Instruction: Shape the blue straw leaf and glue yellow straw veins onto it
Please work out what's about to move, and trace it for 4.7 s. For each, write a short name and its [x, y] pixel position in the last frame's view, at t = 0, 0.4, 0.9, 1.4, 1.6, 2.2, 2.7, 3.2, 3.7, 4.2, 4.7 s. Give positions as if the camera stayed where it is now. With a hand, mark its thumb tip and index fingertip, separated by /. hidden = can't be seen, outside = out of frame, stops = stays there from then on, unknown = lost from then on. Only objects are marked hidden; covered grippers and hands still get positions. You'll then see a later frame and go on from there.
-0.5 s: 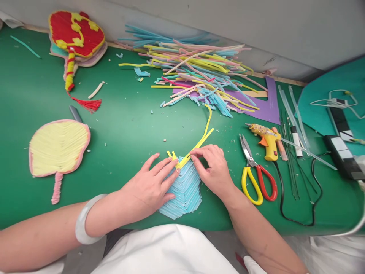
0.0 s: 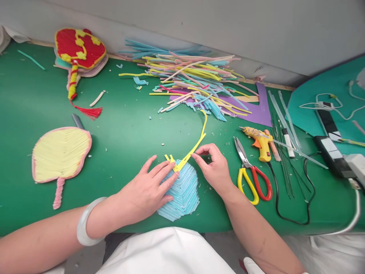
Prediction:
left hand: [174, 194]/[178, 176] [166, 174]/[171, 166] [171, 180]/[178, 164] [167, 175]/[175, 166] [164, 172]/[167, 173] [168, 172]/[166, 178] [156, 156]/[161, 158] [157, 157]/[159, 156] [156, 156]/[159, 155] [155, 155]/[157, 154] [154, 154]/[156, 156]
right hand: [194, 154]/[197, 155] [193, 156]/[193, 159] [184, 163]/[183, 162] [192, 156]/[189, 158] [196, 153]/[193, 157] [197, 155]/[198, 162] [207, 146]/[205, 155] [209, 145]/[206, 154] [210, 145]/[206, 154] [210, 144]/[207, 153] [217, 141]/[212, 155]

